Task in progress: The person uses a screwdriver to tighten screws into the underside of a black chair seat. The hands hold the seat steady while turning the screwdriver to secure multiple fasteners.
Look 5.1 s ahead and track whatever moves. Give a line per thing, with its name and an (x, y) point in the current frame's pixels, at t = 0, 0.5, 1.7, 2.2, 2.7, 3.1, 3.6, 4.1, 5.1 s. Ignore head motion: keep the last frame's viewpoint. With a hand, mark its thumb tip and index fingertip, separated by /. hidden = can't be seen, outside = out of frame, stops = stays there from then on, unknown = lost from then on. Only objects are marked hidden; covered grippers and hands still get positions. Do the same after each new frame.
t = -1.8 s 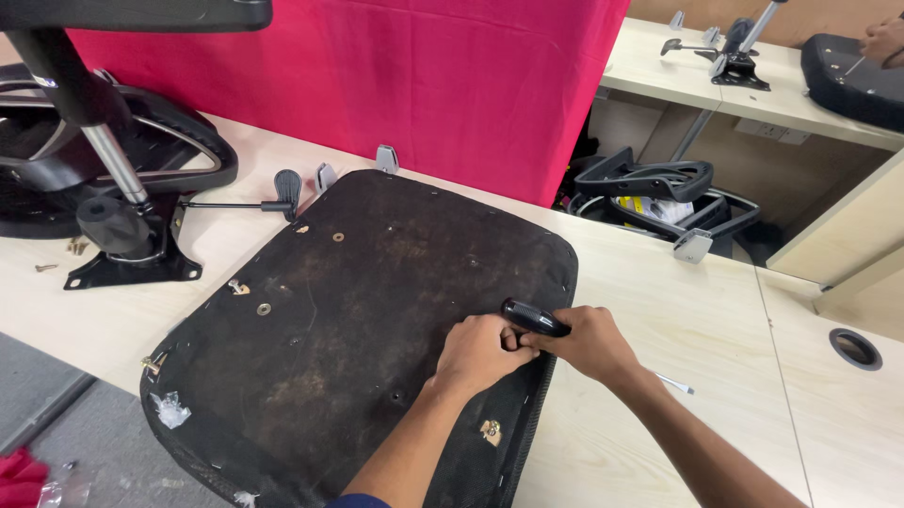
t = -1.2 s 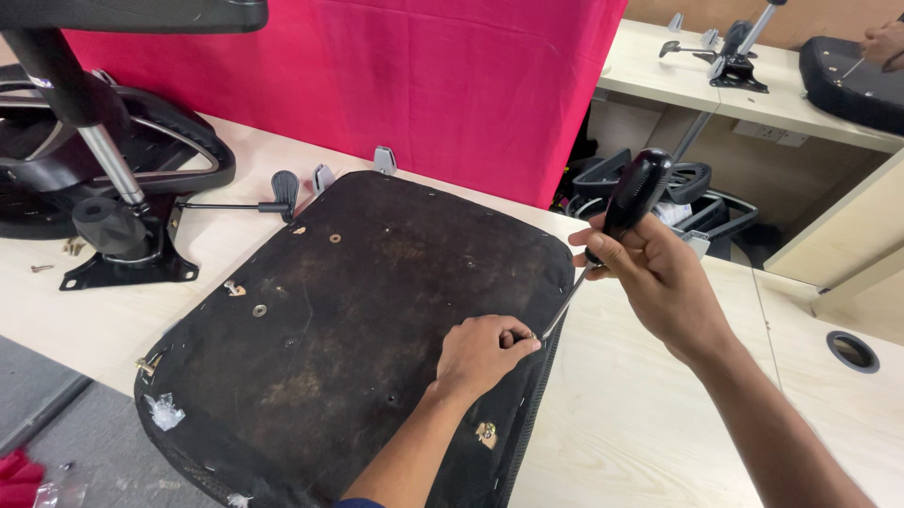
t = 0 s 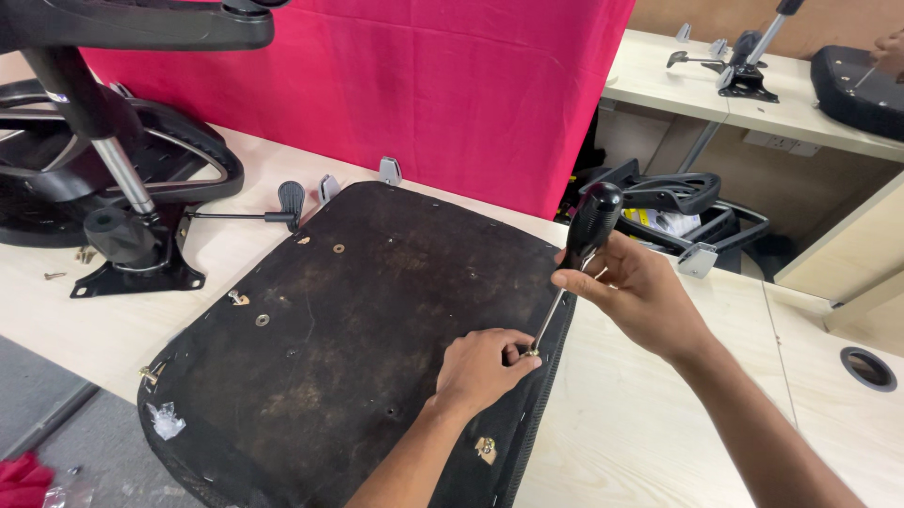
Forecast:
black-handled screwdriver: (573, 262) (577, 262) (573, 264) (573, 259) (575, 261) (571, 260) (588, 262) (579, 266) (431, 327)
left hand: (537, 363)/(529, 345) (531, 363)/(527, 355) (530, 362)/(526, 354) (529, 363)/(525, 355) (530, 360)/(526, 352) (528, 360)/(524, 352) (528, 360)/(525, 351) (527, 363)/(524, 354) (405, 341)/(381, 313)
right hand: (560, 278)/(561, 263) (563, 276)/(569, 261) (572, 270)/(564, 257) (571, 271)/(568, 260) (572, 272)/(570, 257) (571, 268)/(565, 257) (568, 273)/(571, 256) (566, 278)/(572, 254) (398, 344)/(418, 341)

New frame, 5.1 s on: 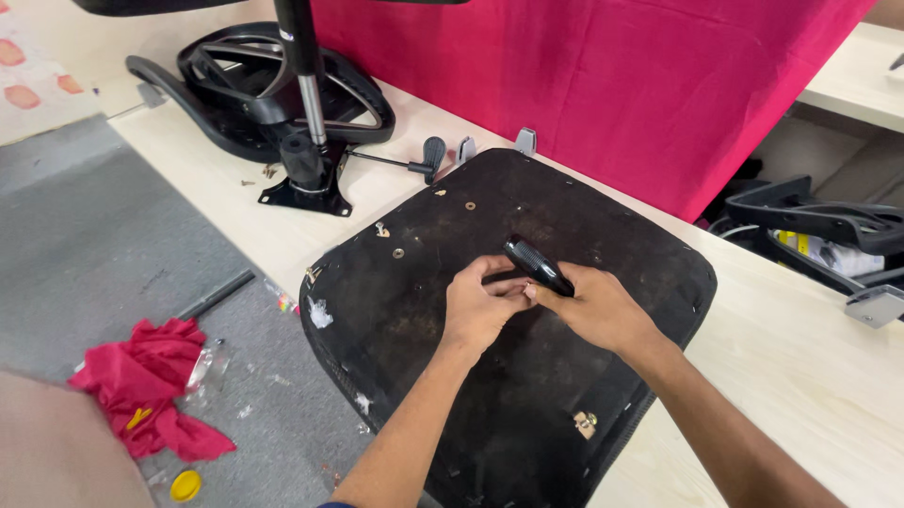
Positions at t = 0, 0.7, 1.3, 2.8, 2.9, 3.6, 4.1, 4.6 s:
black-handled screwdriver: (562, 286) (492, 212) (472, 202) (452, 90) (452, 91) (468, 92) (455, 96) (449, 93)
brass screw: hidden (439, 217) hidden (450, 198) stops
left hand: (535, 293)/(516, 263) (443, 233)/(442, 211) (434, 231)/(436, 219) (450, 202)/(448, 196) (448, 202)/(447, 196) (451, 200)/(452, 196) stops
right hand: (529, 292)/(545, 297) (467, 215)/(480, 216) (455, 207)/(462, 199) (442, 87)/(455, 92) (440, 86)/(455, 91) (445, 93)/(477, 101) (445, 102)/(462, 110) (441, 98)/(453, 101)

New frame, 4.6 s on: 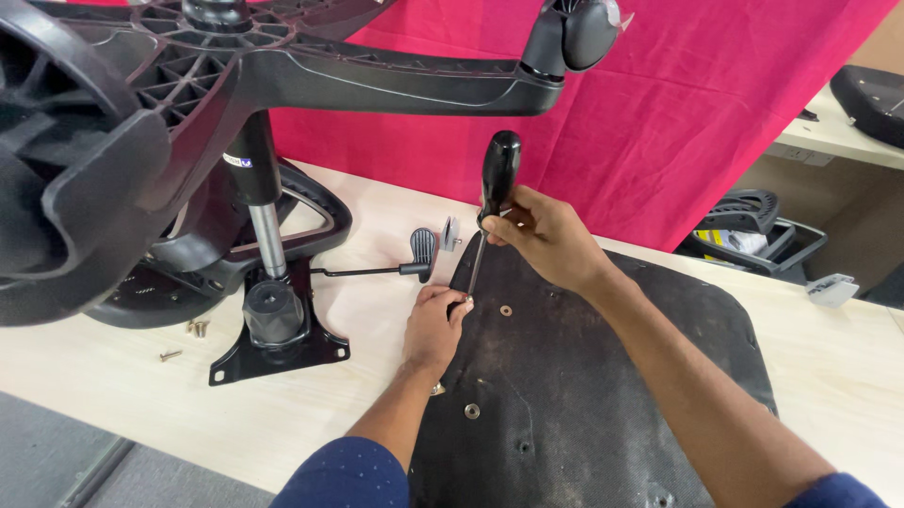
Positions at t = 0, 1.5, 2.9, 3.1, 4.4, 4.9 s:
black-handled screwdriver: (490, 209) (478, 213) (517, 281) (512, 305) (490, 296) (481, 292)
left hand: (469, 303)/(464, 299) (471, 298)/(458, 302) (450, 296)/(437, 302) (435, 294)/(425, 298) (430, 290)/(427, 287) (438, 293)/(437, 291)
right hand: (489, 220)/(490, 215) (477, 231)/(483, 223) (500, 281)/(508, 291) (499, 310)/(506, 317) (470, 307)/(474, 299) (466, 298)/(482, 300)

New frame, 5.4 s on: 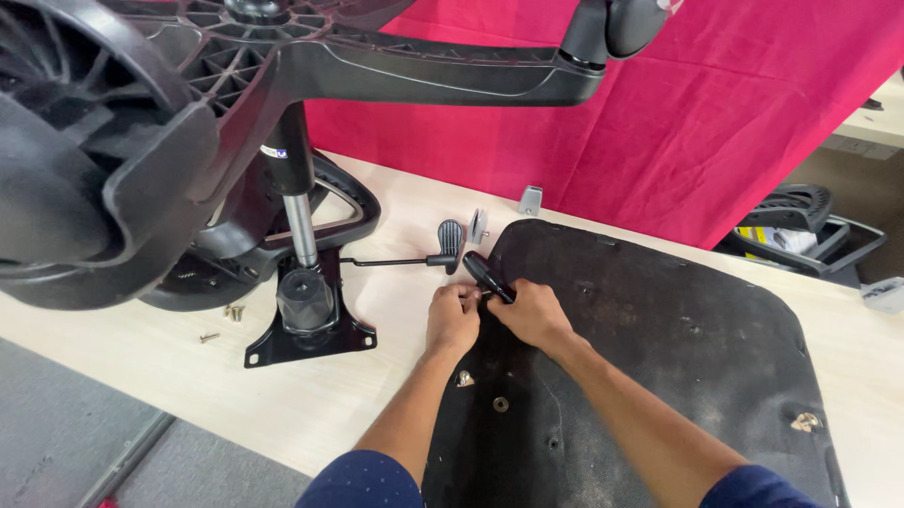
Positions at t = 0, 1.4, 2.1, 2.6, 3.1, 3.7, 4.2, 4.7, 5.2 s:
black-handled screwdriver: (507, 295) (556, 311) (553, 311) (521, 296) (509, 293) (535, 265) (569, 209) (551, 206) (548, 203)
brass screw: hidden (521, 298) (522, 302) (498, 303) (498, 298) stops
left hand: (475, 294)/(472, 297) (503, 307)/(498, 304) (512, 326)/(503, 321) (494, 314)/(487, 300) (494, 314)/(488, 301) (503, 299)/(494, 297) stops
right hand: (492, 300)/(512, 305) (529, 296)/(534, 310) (533, 299)/(532, 312) (503, 301)/(510, 309) (498, 301)/(513, 299) (523, 259)/(513, 260) (562, 203)/(553, 197) (537, 198)/(543, 197) (529, 193)/(544, 193)

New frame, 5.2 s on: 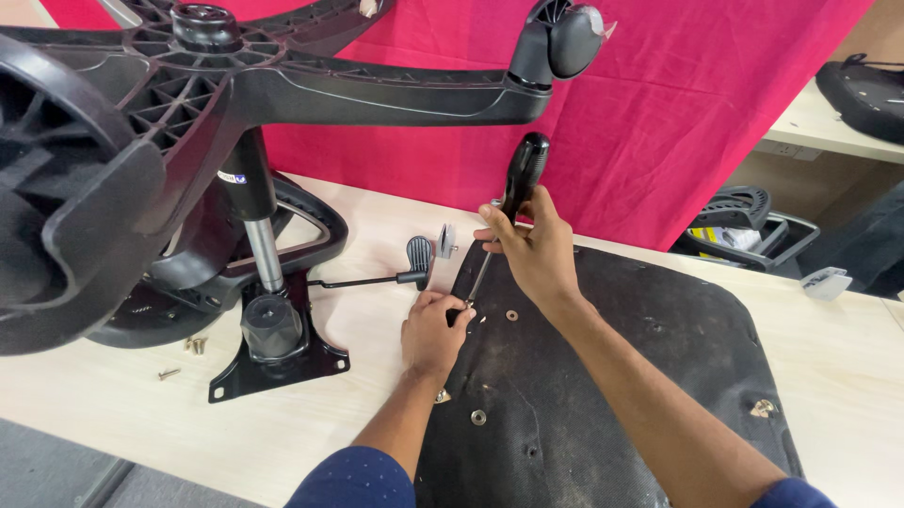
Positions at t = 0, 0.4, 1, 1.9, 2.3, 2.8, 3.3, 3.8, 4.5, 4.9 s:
black-handled screwdriver: (507, 214) (504, 215) (491, 211) (488, 219) (492, 216) (498, 212) (487, 219) (496, 211) stops
right hand: (487, 206)/(503, 204) (485, 208)/(501, 205) (488, 213)/(493, 207) (473, 224)/(480, 219) (485, 215)/(483, 213) (490, 218)/(487, 196) (477, 225)/(486, 200) (493, 212)/(485, 208) (490, 221)/(502, 211) (497, 213)/(499, 209)

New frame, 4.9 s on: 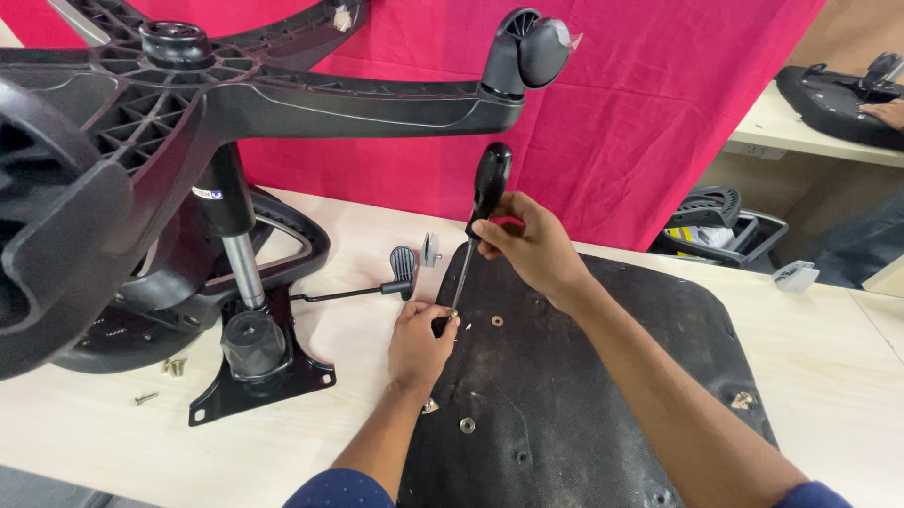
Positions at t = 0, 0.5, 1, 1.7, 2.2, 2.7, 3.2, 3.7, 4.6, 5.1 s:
black-handled screwdriver: (479, 219) (477, 219) (477, 218) (491, 222) (480, 224) (479, 223) (481, 222) (486, 240) (793, 296) (813, 300)
brass screw: (743, 399) (743, 399) (743, 399) (743, 399) (743, 399) (743, 399) (743, 399) (743, 399) (743, 399) (763, 381)
left hand: (455, 321)/(449, 315) (455, 320)/(449, 313) (456, 320)/(449, 314) (455, 319)/(450, 312) (456, 321)/(449, 314) (456, 320)/(451, 313) (456, 320)/(451, 313) (456, 321)/(450, 314) (648, 357)/(640, 342) (731, 365)/(727, 356)
right hand: (477, 221)/(479, 216) (475, 224)/(473, 215) (478, 220)/(474, 207) (476, 221)/(478, 212) (473, 231)/(473, 213) (466, 224)/(478, 209) (472, 227)/(478, 218) (476, 247)/(472, 236) (808, 294)/(781, 260) (832, 308)/(788, 272)

